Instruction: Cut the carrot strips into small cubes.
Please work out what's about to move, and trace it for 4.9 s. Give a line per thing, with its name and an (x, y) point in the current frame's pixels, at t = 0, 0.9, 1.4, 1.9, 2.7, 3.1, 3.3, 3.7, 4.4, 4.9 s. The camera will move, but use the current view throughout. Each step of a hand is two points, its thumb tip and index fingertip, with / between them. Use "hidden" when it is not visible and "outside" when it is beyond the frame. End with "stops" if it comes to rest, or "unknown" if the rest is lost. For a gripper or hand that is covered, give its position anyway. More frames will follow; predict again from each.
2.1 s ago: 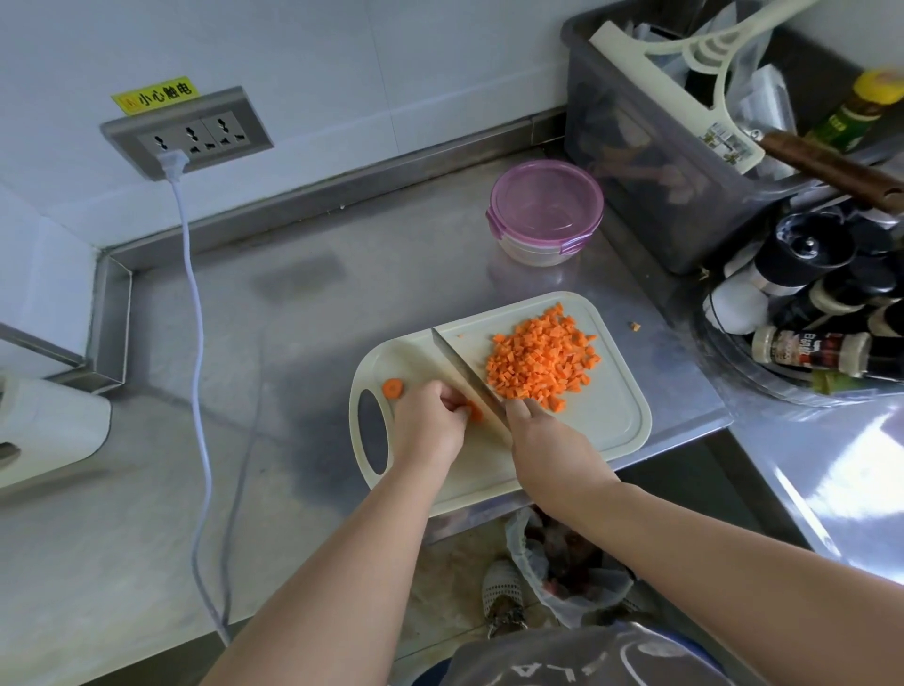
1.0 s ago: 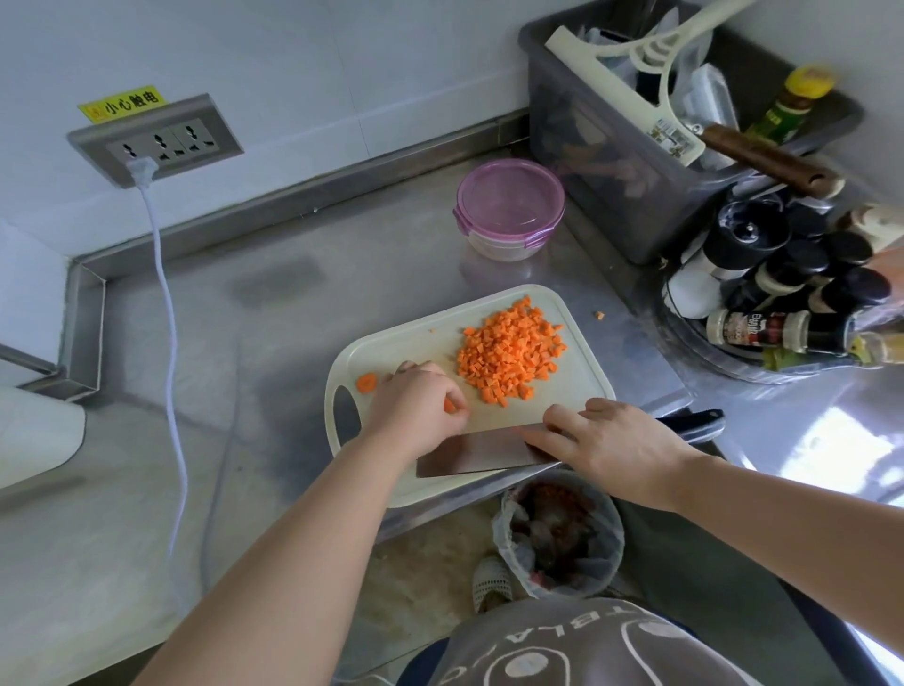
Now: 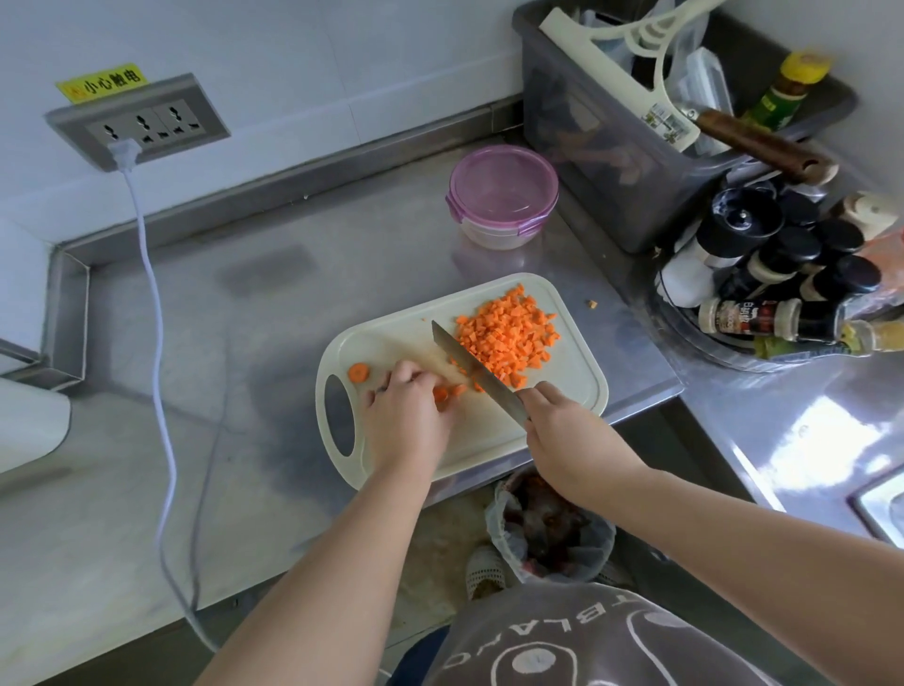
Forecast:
kitchen knife with black handle: (500, 392) (477, 394) (502, 373) (531, 370) (480, 375) (459, 389) (457, 389) (451, 387) (457, 377) (452, 391)
small bunch of carrot strips: (445, 393) (447, 391) (455, 375) hidden hidden hidden hidden hidden hidden hidden
left hand: (456, 386)/(442, 381) (452, 386)/(442, 381) (453, 372)/(451, 370) (409, 316)/(453, 323) (412, 388)/(408, 367) (434, 385)/(432, 389) (440, 384)/(438, 398) (432, 389)/(434, 394) stops
right hand: (539, 426)/(522, 410) (526, 444)/(500, 426) (537, 409)/(518, 389) (591, 421)/(550, 379) (504, 393)/(497, 396) (475, 408)/(468, 393) (475, 410)/(465, 398) (473, 408)/(464, 405) (487, 406)/(472, 390) (485, 424)/(469, 402)

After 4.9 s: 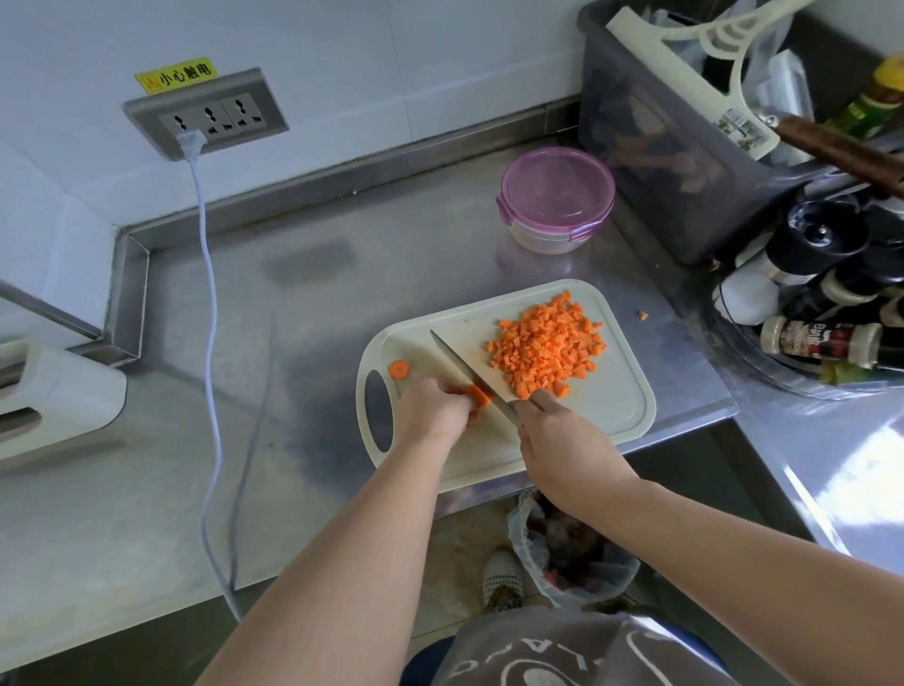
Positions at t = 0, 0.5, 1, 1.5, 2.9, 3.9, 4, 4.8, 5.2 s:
kitchen knife with black handle: (493, 395) (487, 396) (490, 393) (493, 385) (487, 392) (479, 379) (484, 380) (535, 452) (564, 451)
stack of carrot pieces: (477, 396) (476, 396) (474, 398) (477, 398) (473, 400) (470, 403) (468, 405) (489, 430) (480, 441)
left hand: (475, 395)/(473, 394) (476, 397)/(473, 397) (475, 397)/(473, 397) (473, 396)/(478, 399) (472, 401)/(481, 404) (465, 398)/(472, 404) (461, 394)/(471, 398) (494, 436)/(503, 425) (488, 428)/(495, 421)
right hand: (526, 432)/(509, 407) (544, 453)/(512, 419) (546, 439)/(520, 420) (543, 430)/(517, 409) (541, 446)/(514, 417) (535, 427)/(509, 399) (545, 421)/(514, 394) (605, 471)/(534, 441) (620, 462)/(581, 446)

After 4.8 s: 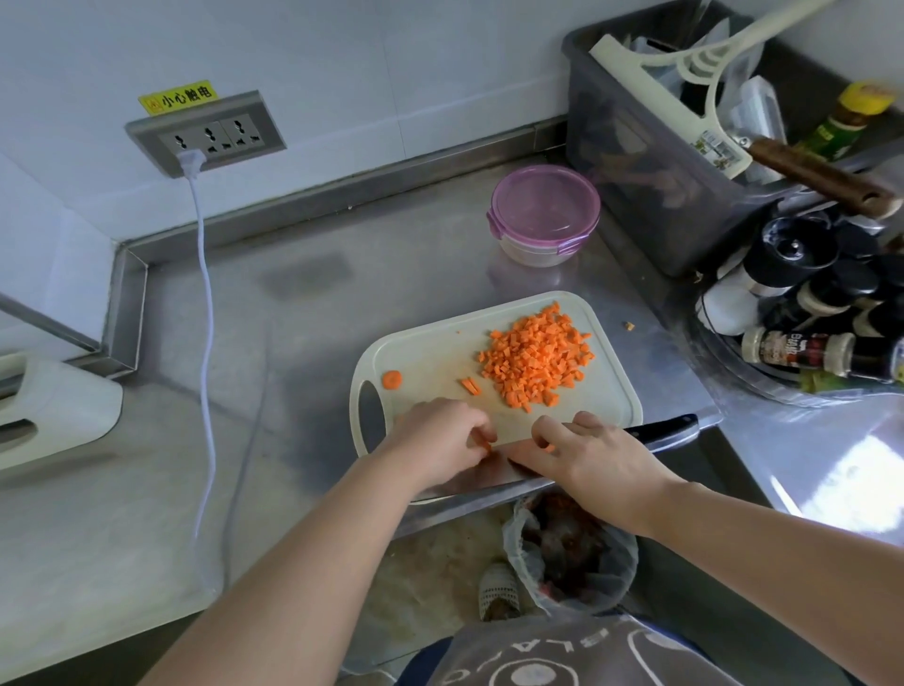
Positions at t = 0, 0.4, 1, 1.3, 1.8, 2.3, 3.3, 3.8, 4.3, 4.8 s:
kitchen knife with black handle: (525, 461) (553, 459) (583, 378) (575, 376) (567, 365) (554, 384) (552, 385) (543, 387) (531, 395) (509, 406)
left hand: (485, 445)/(494, 434) (479, 437)/(486, 430) (467, 379)/(475, 375) (473, 383)/(471, 368) (477, 431)/(477, 421) (480, 462)/(479, 417) (473, 402)/(475, 391) (470, 401)/(472, 394) (485, 394)/(475, 390) (473, 397)/(471, 399)
right hand: (594, 479)/(524, 450) (607, 470)/(570, 454) (621, 402)/(601, 382) (611, 402)/(592, 383) (599, 387)/(584, 375) (588, 404)/(571, 394) (585, 403)/(567, 398) (579, 406)/(568, 413) (558, 413)/(558, 424) (553, 439)/(537, 433)

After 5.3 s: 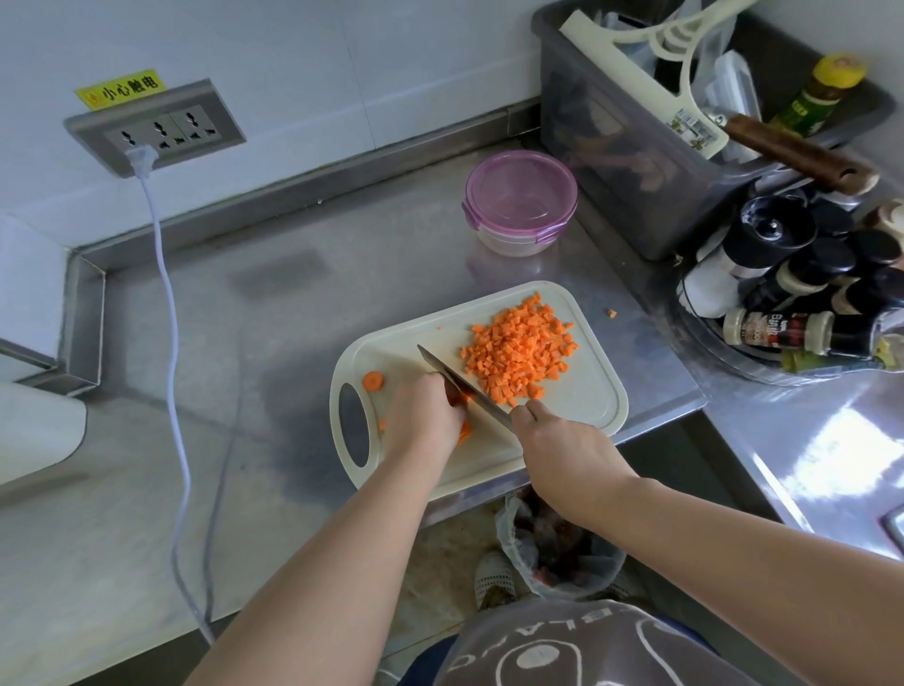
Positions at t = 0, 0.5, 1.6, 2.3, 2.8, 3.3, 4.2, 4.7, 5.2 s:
kitchen knife with black handle: (482, 399) (514, 357) (500, 403) (477, 393) (475, 392) (481, 388) (469, 400) stops
stack of carrot pieces: (463, 431) (463, 431) (460, 429) (450, 398) stops
left hand: (452, 395)/(450, 395) (472, 374)/(474, 371) (451, 425)/(437, 401) (453, 403)/(446, 393) (454, 404)/(451, 395) (456, 398)/(449, 394) (450, 400)/(439, 396) (453, 399)/(441, 398) (446, 401)/(446, 397)
right hand: (552, 446)/(517, 427) (567, 403)/(541, 387) (536, 425)/(520, 407) (511, 421)/(494, 400) (508, 423)/(490, 396) (517, 415)/(501, 399) (525, 451)/(494, 432) (518, 451)/(497, 426) (521, 441)/(496, 415)

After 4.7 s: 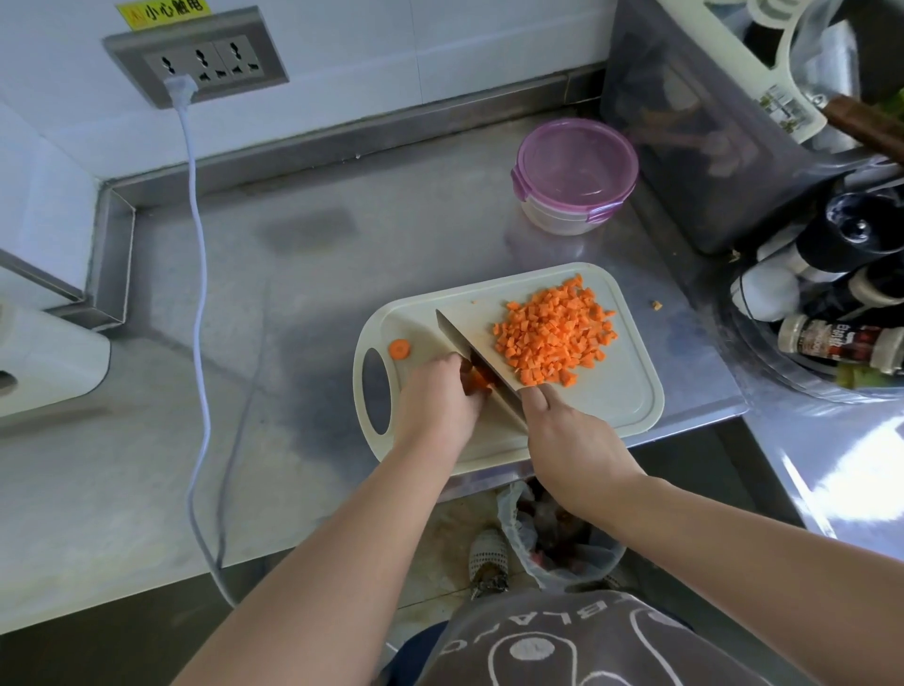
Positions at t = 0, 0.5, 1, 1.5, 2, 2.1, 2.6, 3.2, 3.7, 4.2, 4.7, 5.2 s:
kitchen knife with black handle: (496, 380) (500, 375) (498, 379) (512, 366) (493, 377) (493, 377) (487, 378) (559, 333) (593, 362) (564, 344) (562, 332) (548, 342)
stack of carrot pieces: (476, 379) (482, 376) (480, 378) (483, 378) (475, 380) (475, 380) (470, 378) (494, 351) hidden hidden hidden hidden
round carrot slice: (400, 349) (400, 349) (400, 349) (400, 349) (400, 349) (400, 349) (400, 349) (400, 349) (400, 349) (400, 349) (402, 352) (412, 396)
left hand: (481, 377)/(468, 375) (473, 378)/(474, 374) (472, 377)/(471, 373) (482, 375)/(475, 371) (472, 376)/(471, 376) (474, 375)/(471, 373) (469, 375)/(465, 375) (501, 356)/(496, 343) (505, 327)/(546, 344) (398, 299)/(424, 285) (394, 356)/(401, 347) (422, 393)/(438, 399)
right hand: (544, 437)/(525, 410) (549, 428)/(524, 398) (548, 434)/(522, 403) (548, 406)/(539, 394) (539, 427)/(510, 403) (541, 441)/(509, 419) (541, 436)/(515, 402) (615, 390)/(591, 361) (650, 414)/(602, 372) (619, 358)/(575, 323) (594, 352)/(575, 331) (589, 365)/(563, 343)

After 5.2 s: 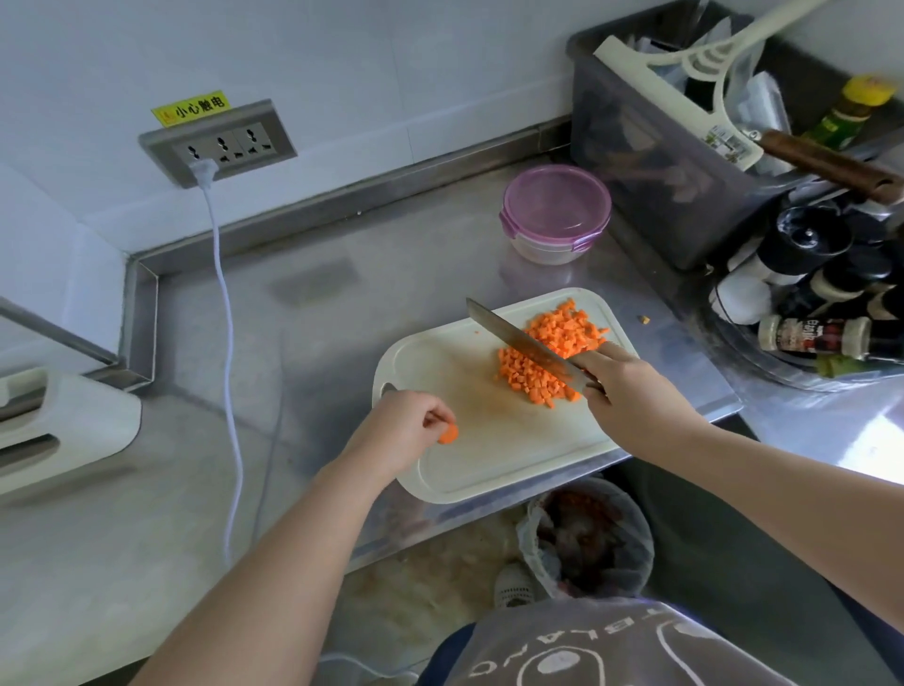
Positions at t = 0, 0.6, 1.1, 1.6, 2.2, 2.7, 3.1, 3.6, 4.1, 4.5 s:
kitchen knife with black handle: (551, 361) (546, 374) (545, 370) (541, 367) (537, 373) (551, 373) (546, 374) (532, 394) (504, 408) (499, 407)
round carrot slice: (431, 423) (456, 425) (448, 430) (478, 425) (478, 425) (480, 425) (484, 429) (469, 416) (475, 410) (475, 407)
small round carrot slice: hidden hidden hidden hidden (433, 434) (470, 421) (481, 422) (467, 412) (472, 407) (472, 406)
round carrot slice: (448, 433) (455, 431) (447, 434) (478, 427) (478, 427) (480, 428) (484, 432) (469, 417) (475, 411) (476, 410)
left hand: (439, 420)/(455, 424) (460, 421)/(468, 406) (442, 419)/(454, 417) (470, 412)/(475, 393) (440, 436)/(442, 415) (477, 430)/(484, 413) (486, 430)/(495, 410) (475, 412)/(464, 380) (480, 407)/(474, 407) (478, 401)/(479, 402)
right hand: (591, 377)/(565, 360) (587, 387)/(556, 372) (582, 382)/(553, 371) (580, 377)/(553, 368) (575, 383)/(544, 371) (590, 387)/(559, 372) (587, 385)/(554, 372) (565, 410)/(555, 409) (538, 441)/(518, 420) (533, 447)/(515, 423)

